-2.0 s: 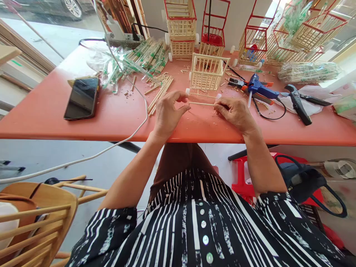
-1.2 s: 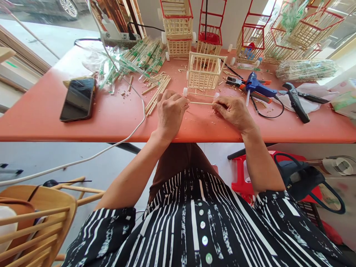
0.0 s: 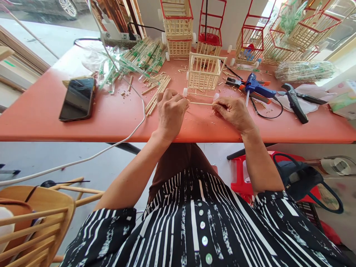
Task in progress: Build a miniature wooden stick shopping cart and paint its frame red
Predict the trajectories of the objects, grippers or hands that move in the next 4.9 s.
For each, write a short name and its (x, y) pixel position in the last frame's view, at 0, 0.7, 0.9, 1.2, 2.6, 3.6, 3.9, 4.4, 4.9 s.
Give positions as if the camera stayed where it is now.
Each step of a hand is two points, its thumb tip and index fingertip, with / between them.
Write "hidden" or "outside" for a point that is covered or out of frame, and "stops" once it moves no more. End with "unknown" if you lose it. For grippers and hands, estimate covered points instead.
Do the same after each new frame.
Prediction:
left hand: (187, 104)/(188, 108) (186, 103)/(188, 112) (185, 103)/(190, 111) (184, 95)/(189, 103) (185, 95)/(189, 101) (182, 103)/(185, 99) (184, 104)/(186, 106) (184, 105)/(186, 108) (185, 101)/(186, 100)
right hand: (212, 106)/(214, 113) (212, 106)/(213, 112) (213, 106)/(213, 113) (213, 99)/(213, 105) (213, 103)/(210, 106) stops

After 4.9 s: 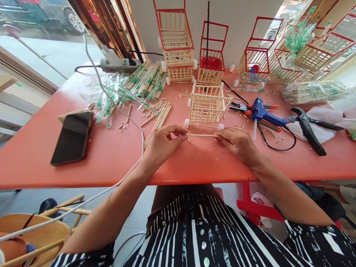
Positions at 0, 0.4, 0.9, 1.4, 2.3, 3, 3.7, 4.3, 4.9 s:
U-shaped wooden stick handle: (201, 135) (202, 135) (202, 135) (202, 136) (206, 128) (213, 83) (215, 84) stops
left hand: (185, 136)/(187, 133) (185, 135)/(188, 136) (185, 135)/(187, 138) (186, 136)/(188, 138) (189, 130)/(189, 131) (192, 85)/(193, 85) (197, 86)/(193, 88) (198, 91)/(195, 93) (196, 92)/(195, 92)
right hand: (216, 137)/(213, 141) (216, 137)/(213, 141) (215, 139)/(211, 137) (216, 137)/(212, 139) (223, 132)/(220, 132) (234, 86)/(228, 90) (235, 88)/(231, 93) stops

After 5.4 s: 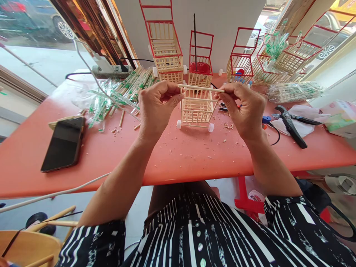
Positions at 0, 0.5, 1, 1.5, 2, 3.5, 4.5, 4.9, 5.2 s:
U-shaped wooden stick handle: (200, 88) (201, 88) (196, 89) (183, 83) (175, 78) (144, 73) (140, 73) stops
blue hot glue gun: (266, 119) (266, 119) (266, 119) (247, 111) (282, 85) (205, 82) (205, 84) (207, 85) (204, 83)
left hand: (187, 96)/(183, 94) (185, 95)/(182, 94) (184, 95)/(173, 94) (177, 94)/(168, 88) (172, 87)/(163, 84) (151, 79)/(146, 72) stops
right hand: (219, 91)/(215, 97) (219, 93)/(214, 91) (267, 86)/(258, 82) (249, 117)/(252, 109) (265, 100)/(267, 102) (208, 96)/(222, 111) (209, 97)/(226, 111) (209, 98)/(226, 113) (206, 95)/(218, 114)

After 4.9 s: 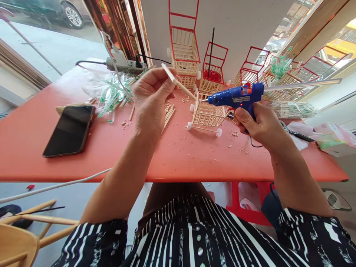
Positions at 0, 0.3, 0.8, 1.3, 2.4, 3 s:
blue hot glue gun: (240, 96) (240, 94) (235, 92) (236, 92) (234, 90) (236, 96)
right hand: (232, 106)/(239, 121) (231, 103)/(233, 121) (227, 100)/(231, 119) (227, 100)/(232, 121) (225, 98)/(231, 117) (228, 105)/(231, 122)

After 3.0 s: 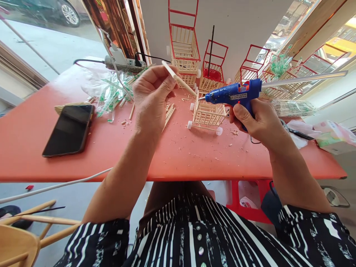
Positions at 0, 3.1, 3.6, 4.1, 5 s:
blue hot glue gun: (238, 93) hidden hidden (276, 104) (279, 106)

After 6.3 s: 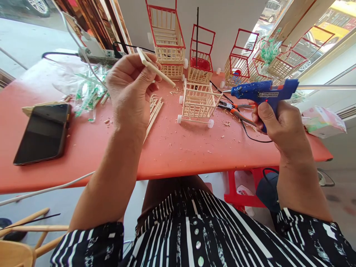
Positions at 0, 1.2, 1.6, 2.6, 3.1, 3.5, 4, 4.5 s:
blue hot glue gun: (265, 91) (269, 88) (266, 91) (265, 88) (258, 100) (242, 81) (226, 76) (223, 76)
left hand: (162, 67)/(154, 59) (163, 67)/(154, 60) (163, 67)/(155, 60) (163, 67)/(155, 60) (163, 68)/(155, 60) (159, 65)/(151, 57) (155, 65)/(147, 56) (154, 64)/(146, 57)
right hand: (257, 102)/(255, 119) (259, 98)/(254, 116) (256, 102)/(254, 119) (256, 99)/(253, 114) (251, 110)/(248, 125) (235, 91)/(236, 111) (216, 86)/(229, 104) (212, 85)/(229, 104)

